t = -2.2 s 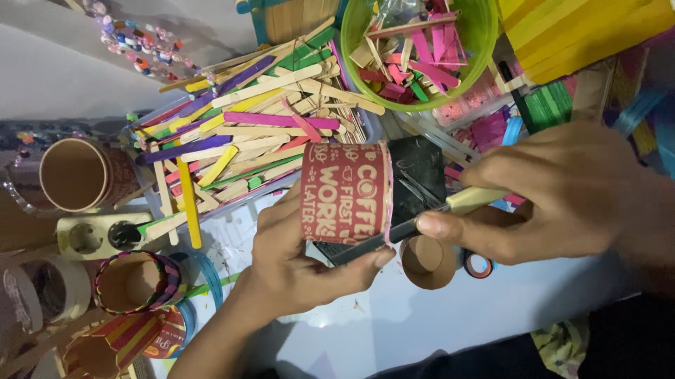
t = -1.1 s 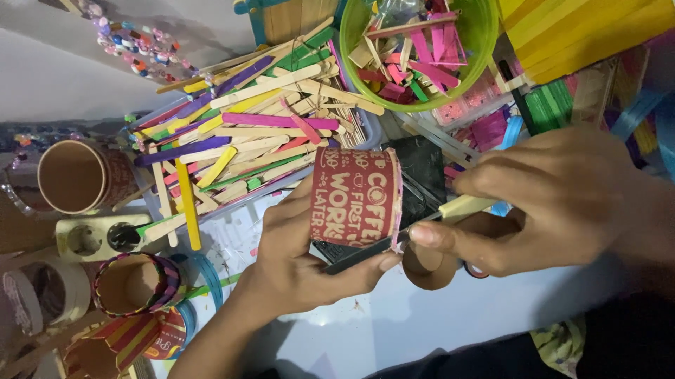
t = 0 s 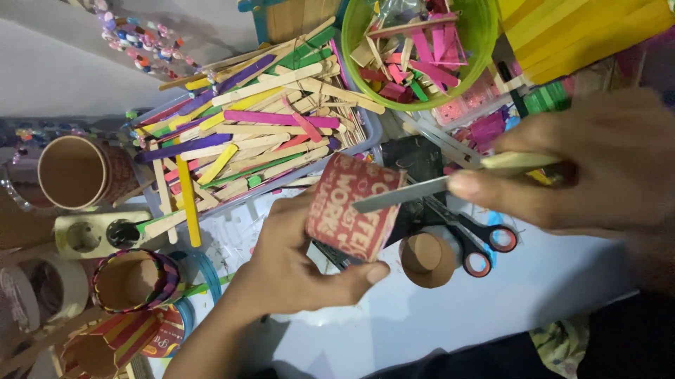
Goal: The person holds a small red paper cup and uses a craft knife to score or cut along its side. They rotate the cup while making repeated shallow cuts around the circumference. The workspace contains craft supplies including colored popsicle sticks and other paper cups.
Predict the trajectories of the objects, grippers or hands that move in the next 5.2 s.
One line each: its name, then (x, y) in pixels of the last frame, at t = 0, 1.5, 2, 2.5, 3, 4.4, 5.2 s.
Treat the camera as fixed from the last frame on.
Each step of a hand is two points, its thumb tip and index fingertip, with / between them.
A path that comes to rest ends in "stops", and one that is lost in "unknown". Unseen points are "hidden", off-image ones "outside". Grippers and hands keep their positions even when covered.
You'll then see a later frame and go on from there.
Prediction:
red printed paper cup with pink stick cover: (354, 206) (370, 184) (367, 182) (365, 181) (362, 181) (350, 175) (343, 199)
craft knife with cream handle: (469, 174) (422, 219) (439, 203) (451, 188) (421, 215) (440, 198) (512, 108)
left hand: (383, 268)/(356, 254) (396, 243)/(381, 215) (393, 240)/(382, 204) (386, 242)/(367, 206) (392, 243)/(373, 209) (384, 232)/(368, 202) (376, 261)/(342, 243)
right hand: (528, 195)/(467, 187) (423, 252)/(472, 212) (439, 233)/(487, 195) (487, 200)/(455, 203) (422, 237)/(425, 208) (494, 198)/(428, 215) (501, 115)/(558, 165)

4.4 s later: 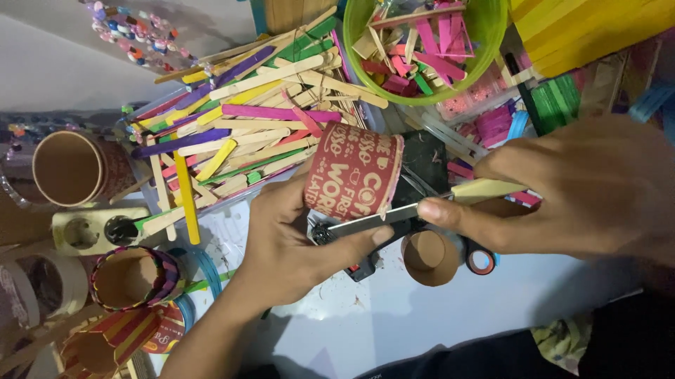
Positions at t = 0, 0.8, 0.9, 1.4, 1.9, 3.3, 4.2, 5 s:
red printed paper cup with pink stick cover: (354, 173) (347, 198) (359, 181) (363, 183) (362, 182) (368, 186) (354, 185) (345, 181)
craft knife with cream handle: (446, 197) (522, 103) (518, 160) (433, 199) (427, 216) (419, 230) (427, 215) (438, 208)
left hand: (389, 232)/(372, 200) (380, 261)/(346, 242) (392, 245)/(363, 227) (388, 246)/(377, 213) (399, 241)/(383, 211) (393, 251)/(380, 207) (383, 255)/(361, 210) (373, 258)/(351, 217)
right hand: (501, 196)/(434, 214) (511, 111)/(569, 164) (508, 184)/(539, 177) (448, 211)/(419, 211) (420, 242)/(474, 209) (431, 244)/(404, 230) (441, 213)/(410, 226) (461, 216)/(426, 219)

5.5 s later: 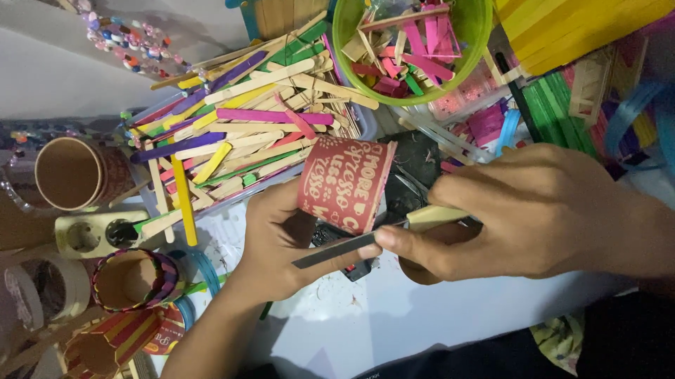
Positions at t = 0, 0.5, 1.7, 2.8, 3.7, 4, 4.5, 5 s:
red printed paper cup with pink stick cover: (346, 184) (344, 185) (351, 208) (343, 194) (350, 192) (348, 191) (347, 196) (347, 203)
craft knife with cream handle: (404, 224) (411, 215) (462, 125) (449, 180) (449, 143) (429, 173) (409, 211) (441, 175)
left hand: (379, 249)/(360, 225) (377, 244)/(360, 211) (380, 270)/(350, 251) (368, 256)/(361, 216) (368, 248)/(357, 202) (340, 254)/(334, 179) (363, 246)/(361, 197) (352, 272)/(358, 234)
right hand: (412, 236)/(381, 232) (409, 239)/(473, 215) (439, 133)/(522, 139) (443, 208)/(485, 177) (428, 165)/(448, 144) (434, 198)/(414, 171) (417, 210)/(390, 219) (444, 215)/(435, 126)

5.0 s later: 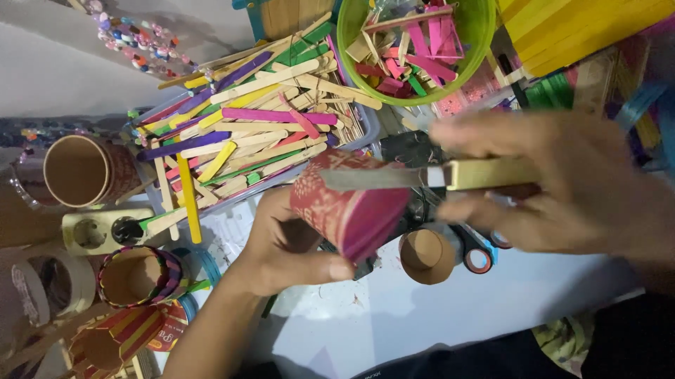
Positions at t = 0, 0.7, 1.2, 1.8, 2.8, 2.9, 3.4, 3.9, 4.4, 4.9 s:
red printed paper cup with pink stick cover: (350, 202) (376, 207) (369, 177) (364, 179) (353, 170) (347, 161) (326, 181) (343, 201) (344, 185) (345, 183)
craft knife with cream handle: (443, 176) (442, 155) (449, 114) (445, 129) (434, 164) (427, 184) (412, 177) (416, 178) stops
left hand: (354, 270)/(361, 233) (336, 248)/(361, 186) (344, 224)/(345, 142) (328, 214)/(328, 114) (351, 219)/(312, 123) (355, 216)/(303, 128) (357, 217)/(296, 120) (371, 212)/(348, 150) (373, 222)/(310, 132) (377, 232)/(286, 116)
right hand: (446, 215)/(437, 128) (426, 207)/(426, 163) (419, 165)/(428, 154) (414, 178)/(428, 164) (438, 194)/(409, 142) (422, 211)/(404, 149) (417, 194)/(405, 162) (391, 234)/(388, 171) (423, 199)/(391, 163) (420, 204)/(403, 162)

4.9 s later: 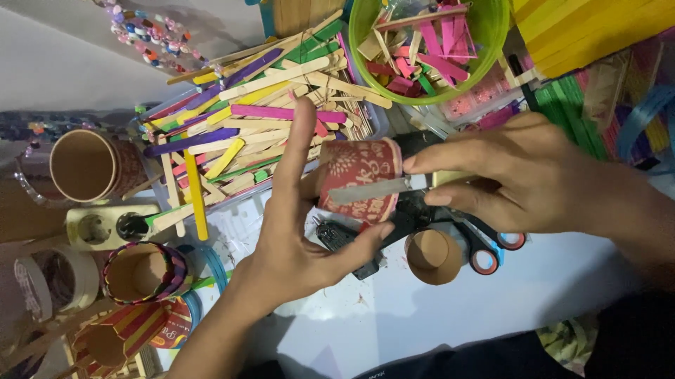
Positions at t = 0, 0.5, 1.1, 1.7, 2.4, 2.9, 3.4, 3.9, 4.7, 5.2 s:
red printed paper cup with pink stick cover: (359, 181) (353, 178) (349, 184) (348, 187) (348, 193) (342, 200) (344, 197) (351, 200) (338, 205) (366, 208)
craft knife with cream handle: (430, 180) (427, 178) (424, 204) (427, 203) (419, 216) (436, 168) (416, 212) (416, 227) (467, 163) (420, 218)
left hand: (388, 231)/(301, 112) (387, 234)/(285, 116) (387, 235)/(273, 122) (382, 236)/(294, 126) (378, 241)/(305, 135) (369, 244)/(305, 141) (380, 240)/(300, 132) (389, 249)/(298, 121) (372, 248)/(307, 132) (398, 251)/(363, 116)
right hand: (432, 203)/(416, 161) (430, 203)/(417, 165) (433, 215)/(408, 209) (425, 210)/(414, 207) (425, 213)/(400, 221) (424, 187)/(467, 177) (425, 213)/(403, 213) (414, 240)/(402, 230) (460, 185)/(478, 171) (406, 241)/(402, 201)

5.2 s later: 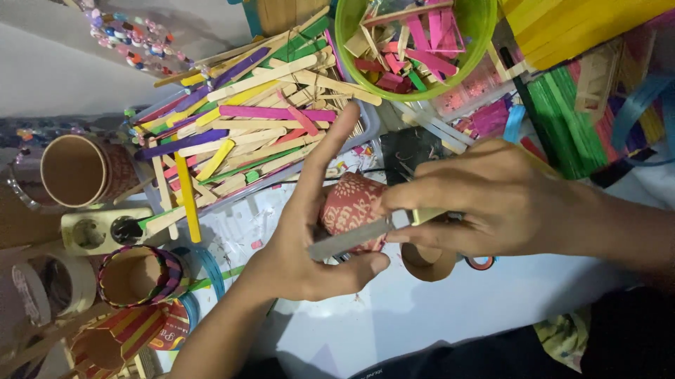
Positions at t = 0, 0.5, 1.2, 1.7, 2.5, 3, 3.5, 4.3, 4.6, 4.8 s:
red printed paper cup with pink stick cover: (353, 208) (363, 202) (341, 195) (354, 198) (350, 200) (347, 201) (352, 205) stops
craft knife with cream handle: (409, 217) (426, 197) (421, 203) (415, 212) (414, 218) (419, 212) (414, 220) (423, 219) stops
left hand: (386, 251)/(349, 115) (379, 235)/(336, 104) (373, 243)/(273, 107) (385, 261)/(286, 117) (381, 250)/(303, 122) (376, 245)/(303, 127) (383, 250)/(321, 140) (380, 248)/(288, 157) (382, 249)/(300, 163) (381, 253)/(298, 169)
right hand: (395, 240)/(390, 200) (402, 226)/(404, 185) (433, 219)/(410, 210) (424, 222)/(401, 218) (424, 219)/(398, 220) (420, 215)/(411, 214) (412, 230)/(439, 209) (424, 235)/(426, 226) (425, 237)/(403, 234) (423, 234)/(419, 225)

